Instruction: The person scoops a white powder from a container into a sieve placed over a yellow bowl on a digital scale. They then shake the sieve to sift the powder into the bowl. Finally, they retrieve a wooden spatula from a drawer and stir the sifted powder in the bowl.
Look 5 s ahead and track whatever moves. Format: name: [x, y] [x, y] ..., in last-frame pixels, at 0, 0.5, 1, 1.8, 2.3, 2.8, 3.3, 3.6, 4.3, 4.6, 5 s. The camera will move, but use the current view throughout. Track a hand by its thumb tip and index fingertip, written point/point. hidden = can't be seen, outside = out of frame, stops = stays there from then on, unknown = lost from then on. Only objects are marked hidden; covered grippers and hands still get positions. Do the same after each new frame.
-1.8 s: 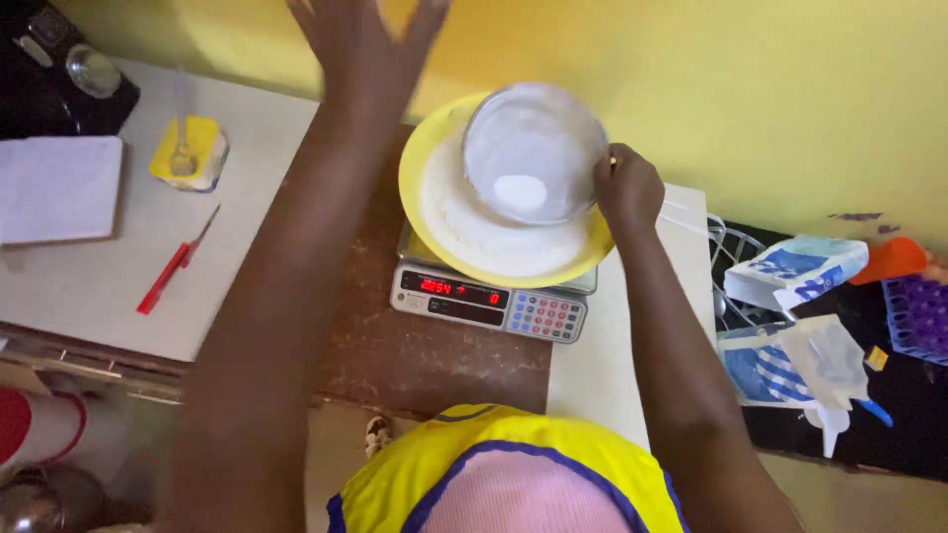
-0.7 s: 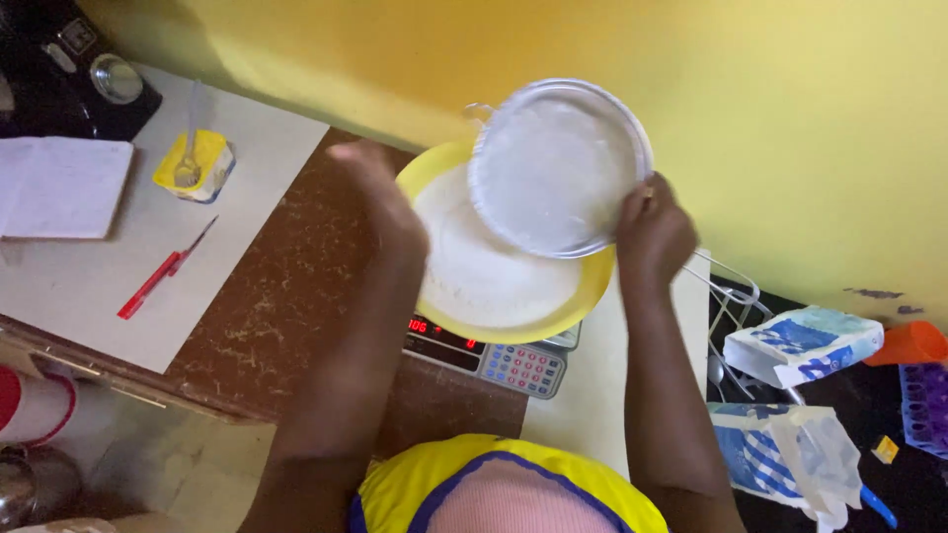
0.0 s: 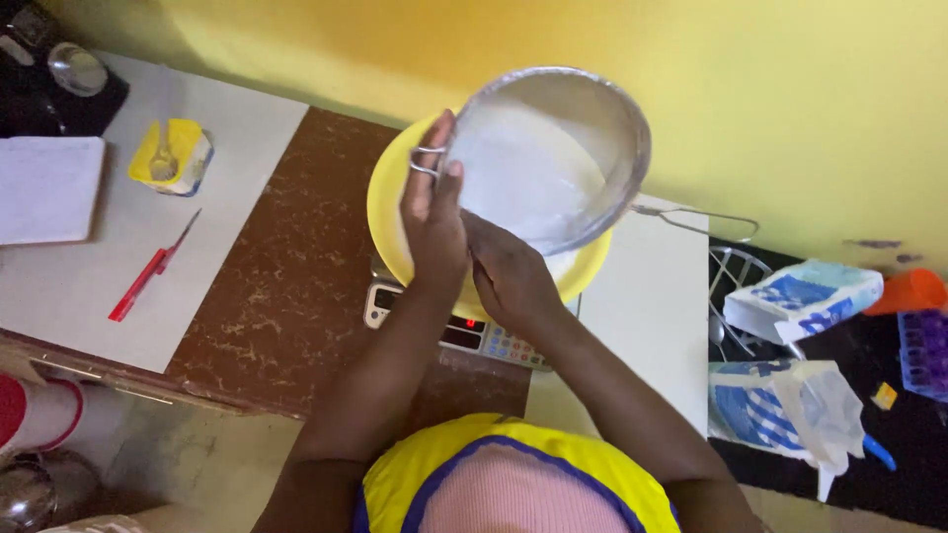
metal sieve: [545, 160] [517, 152] [517, 153] [543, 170] [670, 177] outside outside hidden hidden hidden hidden
left hand: [453, 167]/[442, 123] [432, 156]/[422, 114] [437, 140]/[432, 97] [438, 132]/[410, 94] [660, 263]/[641, 246] [750, 304]/[742, 182] [474, 283]/[454, 223] [439, 310]/[438, 285] [557, 409]/[557, 404] [548, 446]/[534, 440] outside/[544, 458]
right hand: [474, 257]/[463, 231] [487, 267]/[474, 239] [580, 220]/[617, 179] [626, 204]/[643, 178] [783, 266]/[852, 250] [940, 167]/[842, 114] outside [915, 79]/[835, 58] [650, 435]/[632, 426] [632, 448]/[617, 443] [575, 426]/[516, 404]

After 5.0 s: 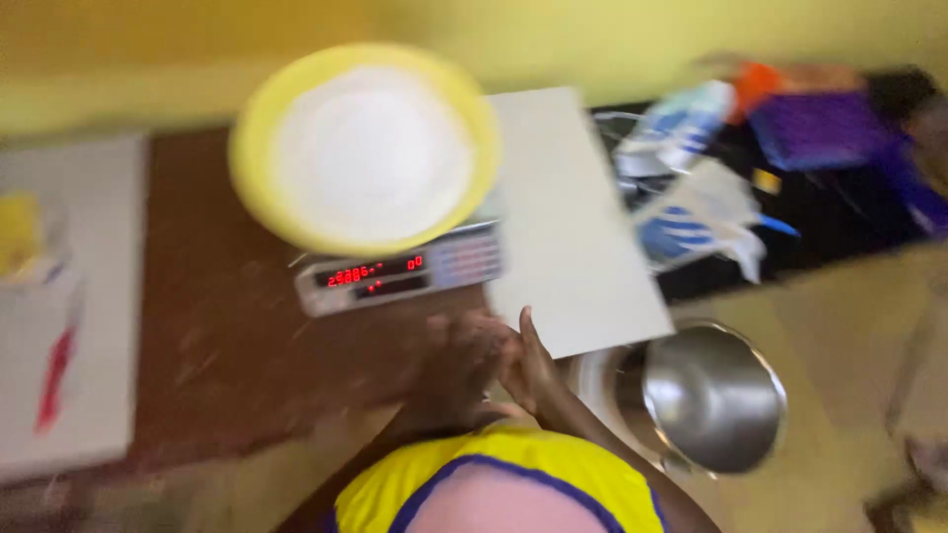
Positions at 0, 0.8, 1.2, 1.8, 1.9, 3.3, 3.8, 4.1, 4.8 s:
wooden spatula: hidden hidden hidden hidden hidden [86, 520] outside outside outside
left hand: [522, 413]/[517, 337] [83, 530]/[72, 490] [106, 499]/[71, 501] outside outside outside/[86, 530] outside outside outside
right hand: [533, 304]/[479, 316] [266, 435]/[268, 423] [163, 404]/[200, 391] outside outside outside outside outside/[50, 523] outside

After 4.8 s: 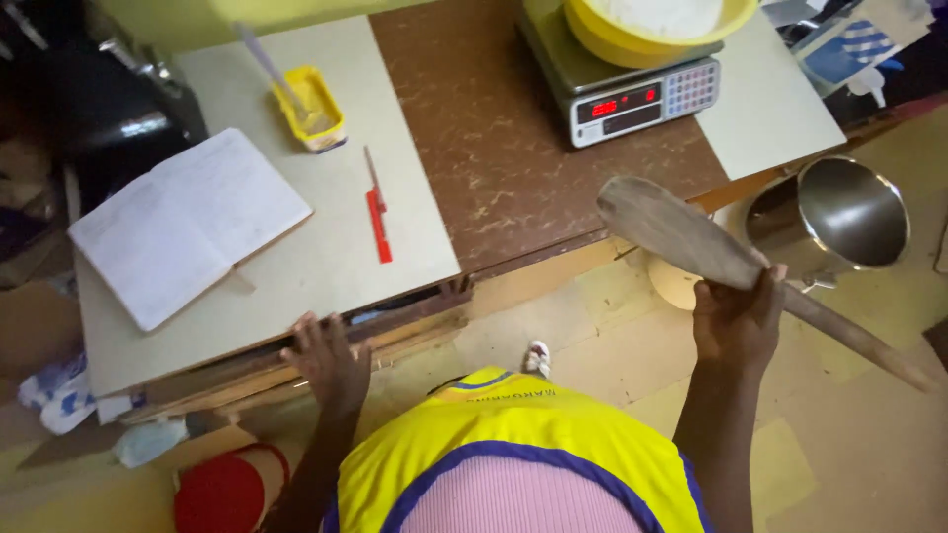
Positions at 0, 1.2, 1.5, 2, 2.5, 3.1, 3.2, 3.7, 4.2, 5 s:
yellow bowl: [659, 18] [659, 18] [659, 18] [659, 18] [657, 3] [748, 90] [745, 91] [728, 113] [758, 90] [744, 98]
wooden spatula: [748, 275] [756, 116] [722, 95] [770, 30] [940, 17] outside outside outside outside outside
wooden drawer: [304, 370] hidden hidden hidden hidden hidden hidden [491, 254] stops
digital scale: [630, 71] [630, 71] [621, 68] [615, 11] stops
left hand: [371, 347]/[333, 316] [615, 137]/[557, 126] [612, 114]/[557, 106] outside/[601, 19] [704, 71]/[674, 76] [785, 126]/[766, 136] [775, 127]/[747, 140] [706, 143]/[665, 142] [755, 124]/[716, 121] [703, 114]/[674, 114]
right hand: [785, 266]/[751, 262] [744, 94]/[731, 111] [708, 78]/[701, 93] [754, 32]/[738, 38] [902, 38]/[881, 47] outside outside outside outside outside

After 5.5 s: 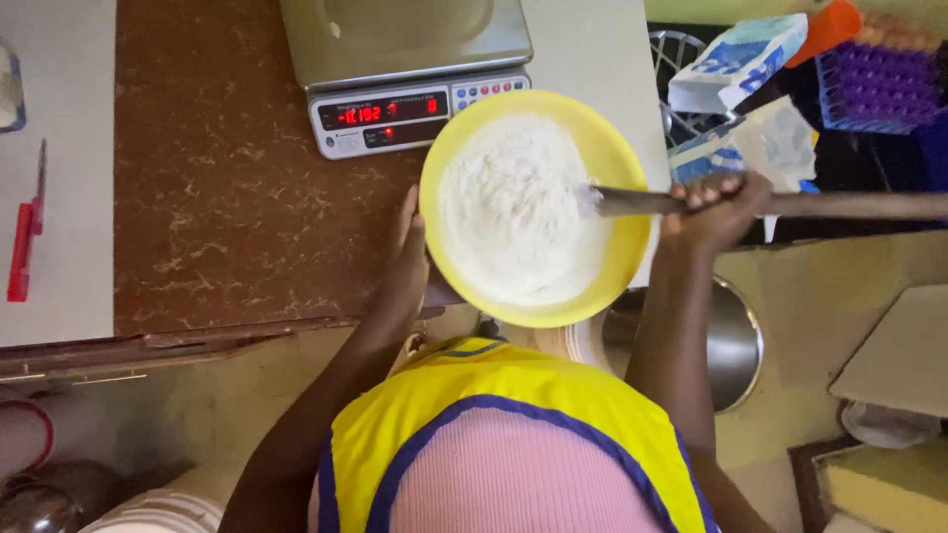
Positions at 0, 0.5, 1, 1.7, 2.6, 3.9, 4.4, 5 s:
yellow bowl: [535, 207] [557, 187] [562, 185] [558, 160] [559, 172] [548, 163] [538, 182] [539, 182]
wooden spatula: [763, 204] [766, 178] [766, 174] [715, 152] [702, 157] [718, 155] [715, 153] [713, 148]
left hand: [422, 219]/[419, 192] [433, 225]/[424, 219] [428, 226]/[416, 207] [451, 195]/[422, 203] [454, 219]/[426, 213] [442, 237]/[438, 219] [441, 231]/[437, 213] [427, 217]/[417, 179]
right hand: [759, 191]/[731, 191] [754, 150]/[732, 176] [778, 135]/[745, 156] [727, 119]/[698, 141] [717, 122]/[687, 149] [747, 125]/[716, 142] [734, 124]/[706, 146] [720, 113]/[694, 145]

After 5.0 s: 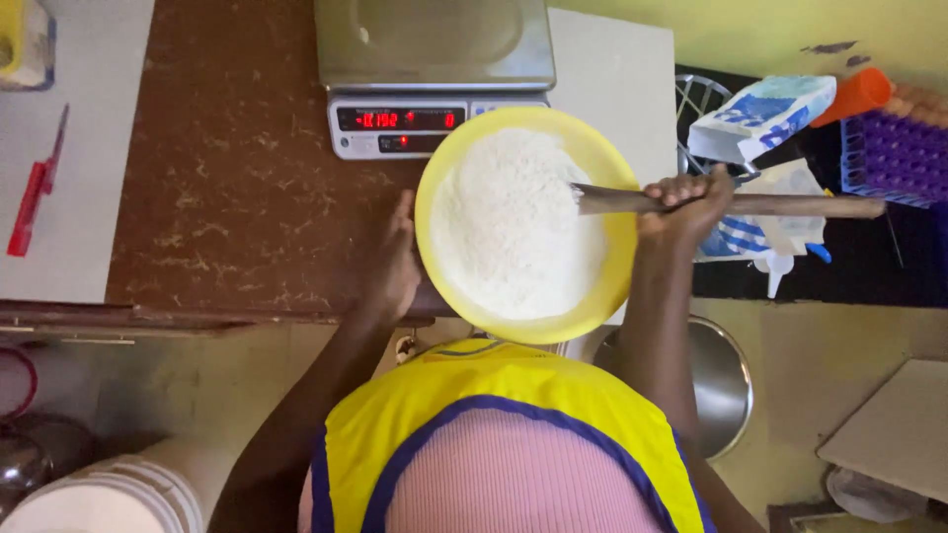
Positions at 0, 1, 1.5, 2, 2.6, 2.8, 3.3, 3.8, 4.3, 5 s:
wooden spatula: [718, 204] [739, 227] [748, 230] [752, 228] [761, 224] [725, 231] [724, 221] [733, 221] [672, 379] [644, 318]
left hand: [424, 235]/[419, 196] [433, 251]/[422, 217] [418, 242]/[412, 220] [438, 239]/[423, 229] [454, 278]/[454, 255] [436, 241]/[426, 215] [450, 241]/[452, 224] [452, 239]/[441, 212] stops
right hand: [730, 171]/[700, 198] [748, 194]/[722, 219] [755, 214]/[734, 220] [761, 195]/[737, 221] [774, 196]/[750, 219] [725, 193]/[703, 214] [721, 187]/[699, 214] [723, 185]/[696, 210] [678, 381]/[649, 349] [659, 375]/[669, 342]

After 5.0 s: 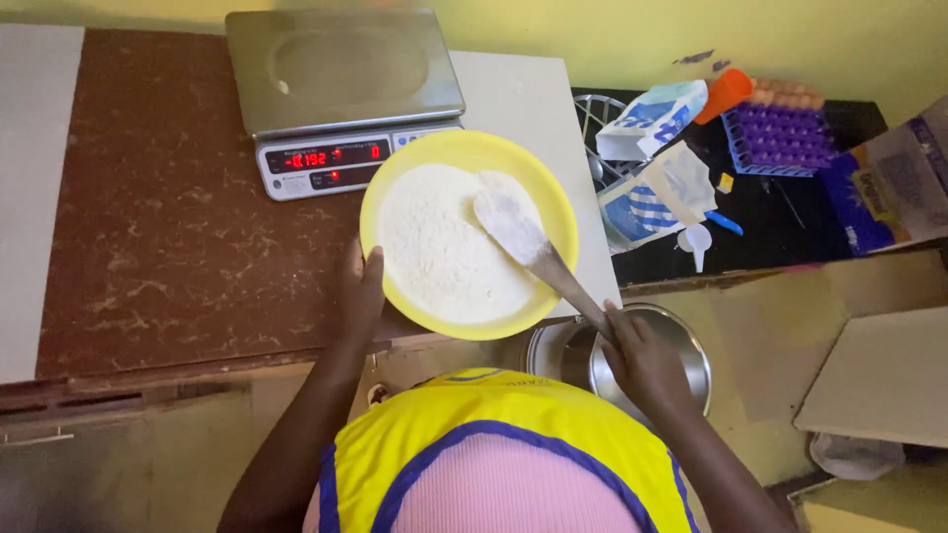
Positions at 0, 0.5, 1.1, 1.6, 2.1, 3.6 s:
wooden spatula: [578, 296] [615, 234] [619, 212] [610, 227] [623, 220] [299, 93]
left hand: [381, 252]/[368, 225] [389, 248]/[374, 229] [398, 251]/[379, 236] [410, 237]/[386, 228] [401, 239]/[384, 230] [289, 164]/[298, 120]
right hand: [601, 345]/[603, 313] [638, 264]/[611, 225] [647, 233]/[614, 206] [626, 245]/[618, 221] [626, 232]/[618, 209] [571, 258]/[586, 242]

